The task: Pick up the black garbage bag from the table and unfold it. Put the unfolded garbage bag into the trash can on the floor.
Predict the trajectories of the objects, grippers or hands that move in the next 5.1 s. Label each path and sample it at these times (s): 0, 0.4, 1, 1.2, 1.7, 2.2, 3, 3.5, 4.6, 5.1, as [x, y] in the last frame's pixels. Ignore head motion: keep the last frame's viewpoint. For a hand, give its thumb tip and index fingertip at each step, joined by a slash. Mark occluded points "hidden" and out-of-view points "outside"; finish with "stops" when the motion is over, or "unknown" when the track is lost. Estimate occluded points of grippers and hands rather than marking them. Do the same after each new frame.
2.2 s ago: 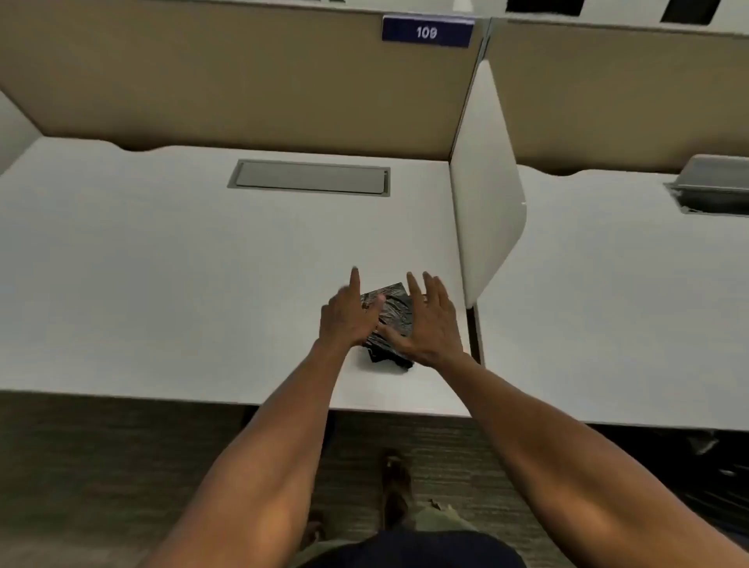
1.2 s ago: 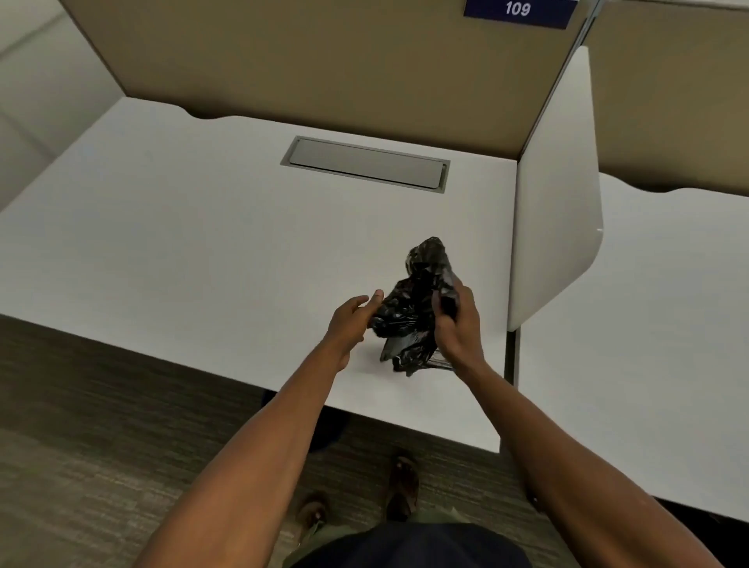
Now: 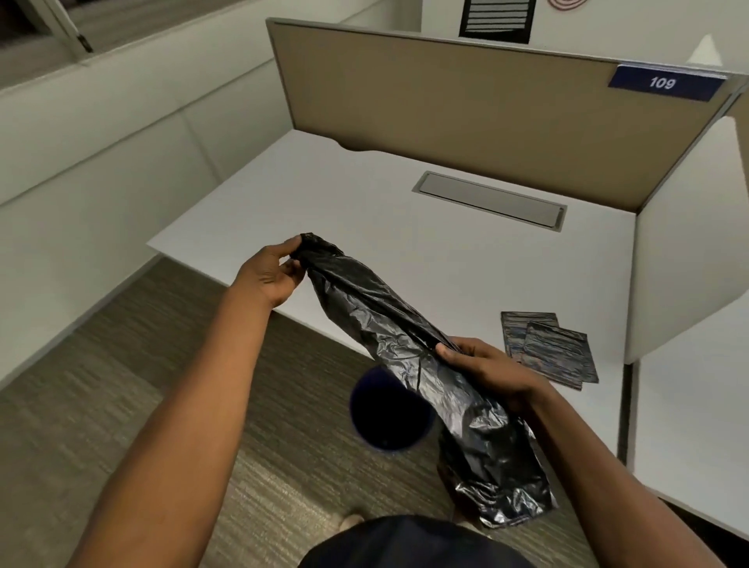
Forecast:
black plastic garbage bag: [421, 369] [377, 396] [319, 446] [331, 466] [345, 505] outside [275, 489] [299, 511] [371, 412] [383, 411]
left hand: [302, 241]/[301, 243] [356, 384]/[360, 351] [311, 388]/[324, 399] [330, 401]/[343, 421] [227, 457]/[245, 473] [331, 548]/[335, 501] [228, 446]/[234, 448] [282, 469]/[271, 442] [320, 420]/[328, 403] [343, 412]/[346, 394]
right hand: [435, 349]/[424, 362] [408, 336]/[394, 345] [353, 411]/[365, 400] [350, 466]/[354, 444] [477, 466]/[468, 452] outside/[395, 480] [369, 464]/[374, 432] [318, 534]/[311, 527] [428, 459]/[413, 452] [428, 438]/[421, 435]

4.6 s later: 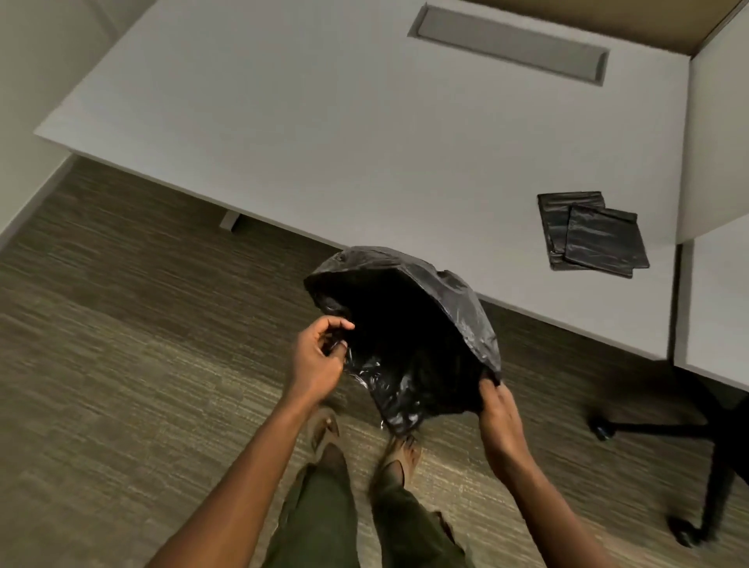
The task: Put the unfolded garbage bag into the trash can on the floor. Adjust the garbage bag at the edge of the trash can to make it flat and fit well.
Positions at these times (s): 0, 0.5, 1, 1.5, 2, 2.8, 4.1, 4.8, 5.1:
black plastic garbage bag: [407, 331] [397, 321] [394, 312] [394, 307] [392, 303] [392, 302] [393, 305] [395, 313] [394, 313]
left hand: [343, 346]/[351, 327] [352, 327]/[352, 308] [349, 328]/[347, 303] [370, 328]/[369, 307] [360, 298]/[357, 289] [352, 282]/[347, 286] [365, 325]/[364, 313] [362, 362]/[364, 352] [369, 358]/[365, 354]
right hand: [479, 375]/[459, 369] [447, 342]/[439, 340] [460, 314]/[464, 317] [427, 313]/[423, 292] [417, 283]/[424, 274] [415, 275]/[425, 276] [439, 322]/[448, 325] [424, 352]/[434, 337] [438, 348]/[446, 343]

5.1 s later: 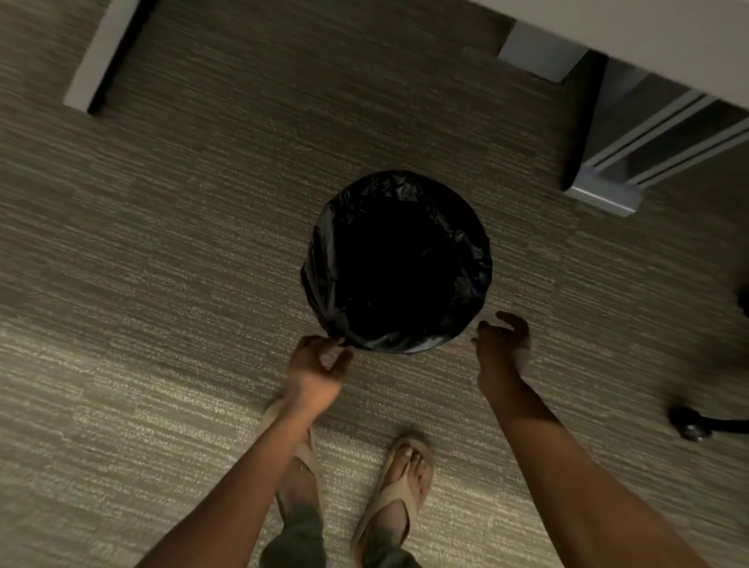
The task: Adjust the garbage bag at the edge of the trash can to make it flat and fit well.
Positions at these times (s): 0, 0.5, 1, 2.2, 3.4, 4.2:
left hand: [351, 353]/[343, 341] [328, 353]/[336, 345] [311, 234]/[331, 241] [329, 202]/[336, 214] [318, 284]/[314, 282] [325, 308]/[322, 313]
right hand: [481, 328]/[495, 317] [493, 302]/[476, 306] [486, 231]/[469, 245] [441, 177]/[443, 193] [492, 293]/[474, 299] [451, 305]/[451, 297]

